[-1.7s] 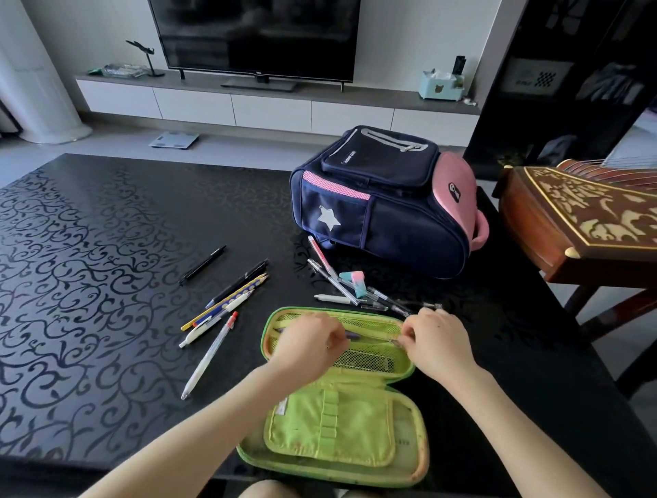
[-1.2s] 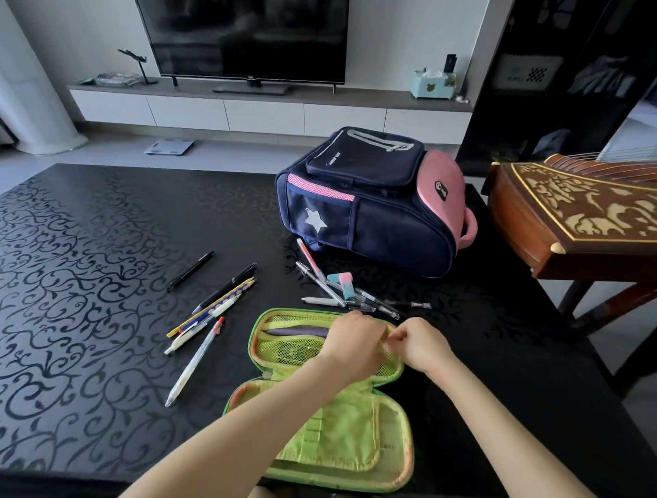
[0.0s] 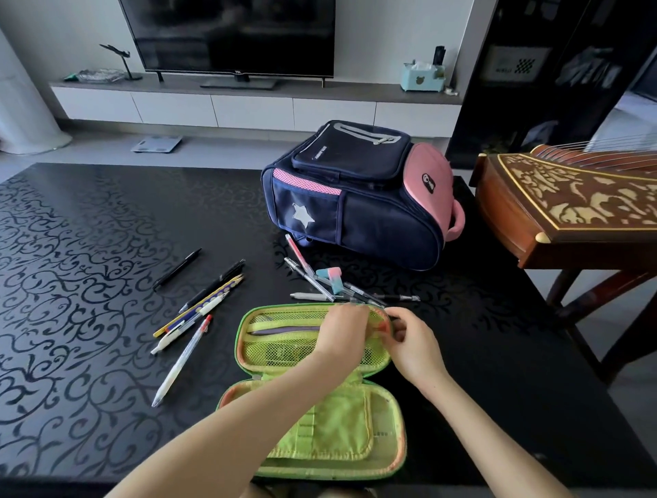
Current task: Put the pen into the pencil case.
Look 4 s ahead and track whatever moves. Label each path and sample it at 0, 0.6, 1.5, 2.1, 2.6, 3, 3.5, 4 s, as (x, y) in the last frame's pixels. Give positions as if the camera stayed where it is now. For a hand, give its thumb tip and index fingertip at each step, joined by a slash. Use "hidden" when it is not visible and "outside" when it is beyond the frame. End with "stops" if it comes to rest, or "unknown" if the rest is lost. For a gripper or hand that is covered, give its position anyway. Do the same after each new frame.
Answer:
gel pen with black cap: (364, 295) (365, 297) (297, 381) (238, 396) (307, 395) stops
clear gel pen with black cap: (309, 279) (309, 279) (309, 279) (309, 279) (309, 279) (309, 279) (304, 273) (304, 381)
left hand: (357, 321)/(360, 326) (250, 327)/(237, 329) (298, 347)/(309, 356) (252, 399)/(268, 398) (305, 398)/(299, 402) (282, 395)/(280, 375) (265, 330)/(271, 327) (282, 338)/(263, 306)
right hand: (378, 328)/(379, 309) (385, 301)/(386, 305) (291, 385)/(286, 390) (333, 393)/(331, 390) (332, 403)/(336, 396) (361, 396)/(371, 394) (335, 292)/(342, 293) (287, 362)/(285, 366)

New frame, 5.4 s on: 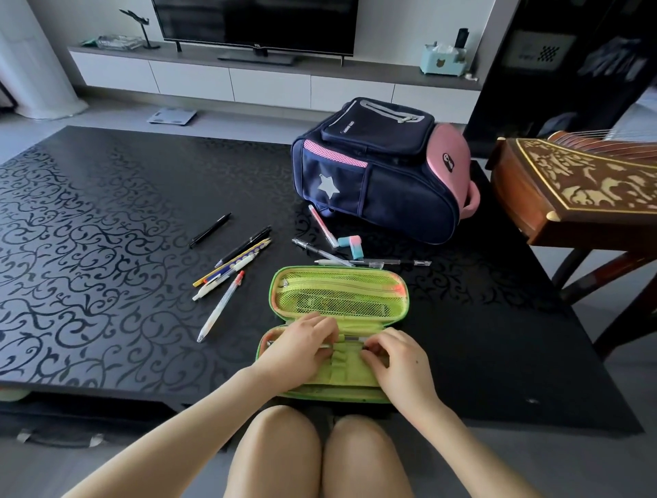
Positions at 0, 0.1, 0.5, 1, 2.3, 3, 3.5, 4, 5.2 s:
clear gel pen with black grip: (322, 253) (322, 253) (322, 253) (311, 240) (335, 358) (329, 355) stops
translucent gel pen with black cap: (392, 262) (392, 262) (392, 262) (392, 262) (392, 262) (389, 248) (298, 285) (285, 364) (334, 365)
left hand: (330, 348)/(332, 339) (327, 354)/(328, 342) (307, 322)/(309, 315) (289, 271)/(291, 259) (319, 355)/(328, 356) (288, 295)/(293, 294) (301, 291)/(316, 292) (291, 355)/(291, 358) (332, 362)/(327, 366)
right hand: (359, 354)/(362, 349) (360, 353)/(365, 353) (363, 282)/(364, 285) (338, 247)/(344, 259) (385, 356)/(368, 345) (405, 252)/(406, 251) (330, 315)/(326, 312) (376, 359)/(369, 358) (365, 370)/(365, 363)

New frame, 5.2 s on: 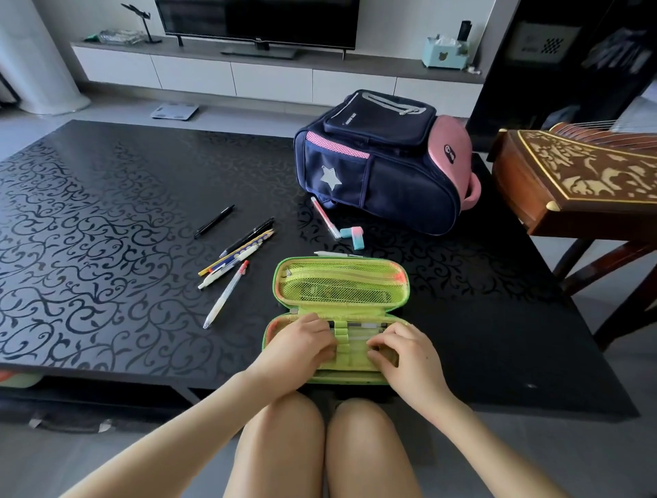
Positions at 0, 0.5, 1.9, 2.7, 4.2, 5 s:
yellow pencil: (236, 252) (237, 251) (329, 376) (339, 350) (342, 358) (336, 358)
left hand: (334, 347)/(329, 351) (199, 266)/(197, 265) (317, 336)/(319, 345) (326, 343)/(322, 348) (327, 342)/(318, 343) (296, 281)/(302, 258)
right hand: (367, 355)/(367, 348) (354, 319)/(358, 325) (349, 347)/(352, 364) (359, 343)/(352, 345) (374, 368)/(379, 360) (385, 225)/(384, 236)

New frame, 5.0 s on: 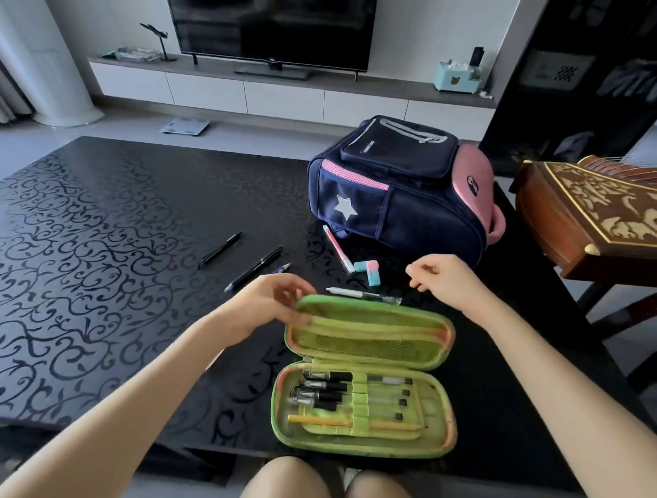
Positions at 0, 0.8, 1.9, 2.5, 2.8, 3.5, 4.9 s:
white pen with gray grip: (363, 296) (383, 262) (347, 440) stops
slim black pen: (220, 251) (220, 251) (220, 251) (220, 251) (218, 248) (180, 274) (345, 416)
thick black click pen: (255, 269) (255, 269) (255, 269) (250, 273) (253, 273) (223, 350) (347, 404)
white pen with red top: (216, 359) (216, 359) (216, 359) (216, 359) (216, 359) (207, 345) (347, 387)
left hand: (309, 329)/(315, 302) (299, 315)/(310, 299) (238, 317)/(248, 311) (219, 284)/(219, 280) (210, 255)/(199, 246) (175, 286)/(180, 285) (324, 391)/(333, 382)
right hand: (407, 266)/(406, 277) (403, 286)/(411, 280) (346, 409)/(346, 412) (275, 254)/(266, 249) (272, 261)/(265, 262) (242, 321)/(252, 330) (361, 411)/(360, 401)

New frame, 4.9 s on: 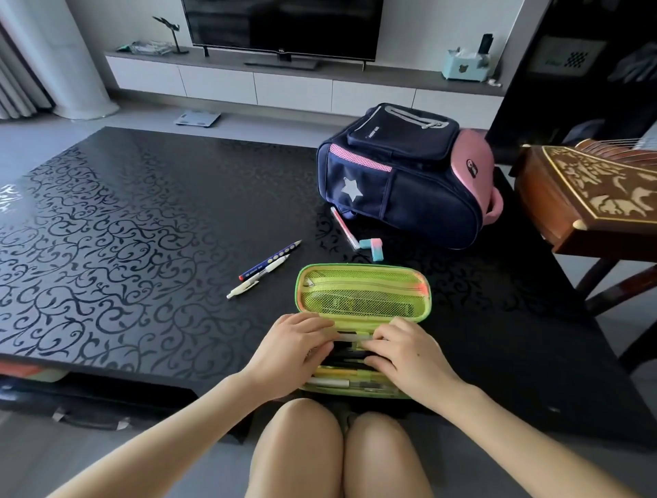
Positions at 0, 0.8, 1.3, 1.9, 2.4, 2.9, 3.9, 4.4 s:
green pencil case: (362, 331) (362, 331) (362, 331) (362, 331) (362, 331) (363, 334) (297, 306) (301, 301)
thick black click pen: (351, 353) (368, 353) stops
white pen with red top: (351, 338) (367, 333) stops
blue pencil and white pen: (264, 268) (278, 257) (310, 264) (368, 341) (300, 296) stops
pink pen: (345, 228) (345, 228) (338, 225) (372, 290) (370, 337) (310, 318) stops
pair of pink and blue erasers: (373, 247) (373, 247) (373, 247) (373, 247) (373, 247) (373, 247) (374, 253) (370, 314)
left hand: (331, 342)/(339, 337) (262, 270)/(263, 262) (286, 278)/(298, 270) (375, 351)/(373, 320) (336, 337)/(332, 337) (313, 267)/(307, 252) (249, 255)/(252, 251) (293, 264)/(300, 259)
right hand: (363, 360)/(363, 353) (375, 235)/(378, 245) (346, 230)/(357, 234) (394, 300)/(396, 301) (399, 337)/(398, 335) (405, 272)/(410, 274) (379, 253)/(378, 248) (364, 299)/(370, 290)

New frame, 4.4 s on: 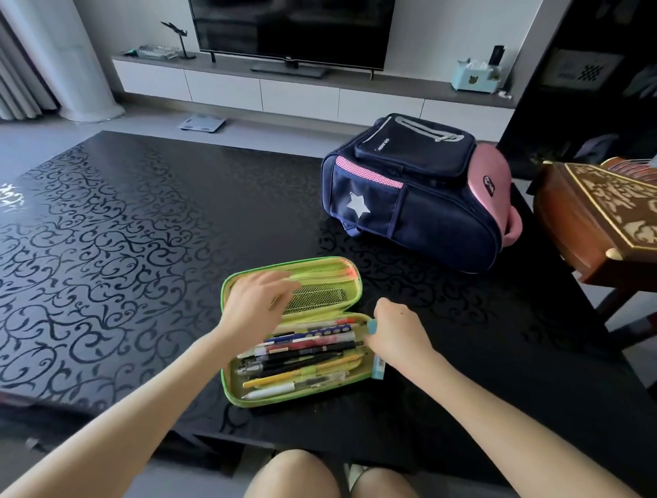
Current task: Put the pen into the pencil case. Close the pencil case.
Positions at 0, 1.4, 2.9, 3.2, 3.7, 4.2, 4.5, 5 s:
green pencil case: (300, 333) (300, 333) (308, 345) (313, 350) (317, 351) (309, 346) stops
pair of pink and blue erasers: (376, 349) (360, 350) (364, 359) hidden hidden hidden hidden hidden
left hand: (291, 289)/(299, 283) (292, 339)/(303, 317) (260, 328)/(269, 311) (263, 410)/(271, 352) (280, 392)/(294, 323) (248, 314)/(265, 313) (240, 315)/(248, 323) (234, 320)/(232, 324)
right hand: (370, 330)/(376, 321) (362, 363)/(365, 354) (364, 327)/(363, 302) (366, 398)/(362, 361) (330, 388)/(334, 352) (316, 375)/(304, 344) stops

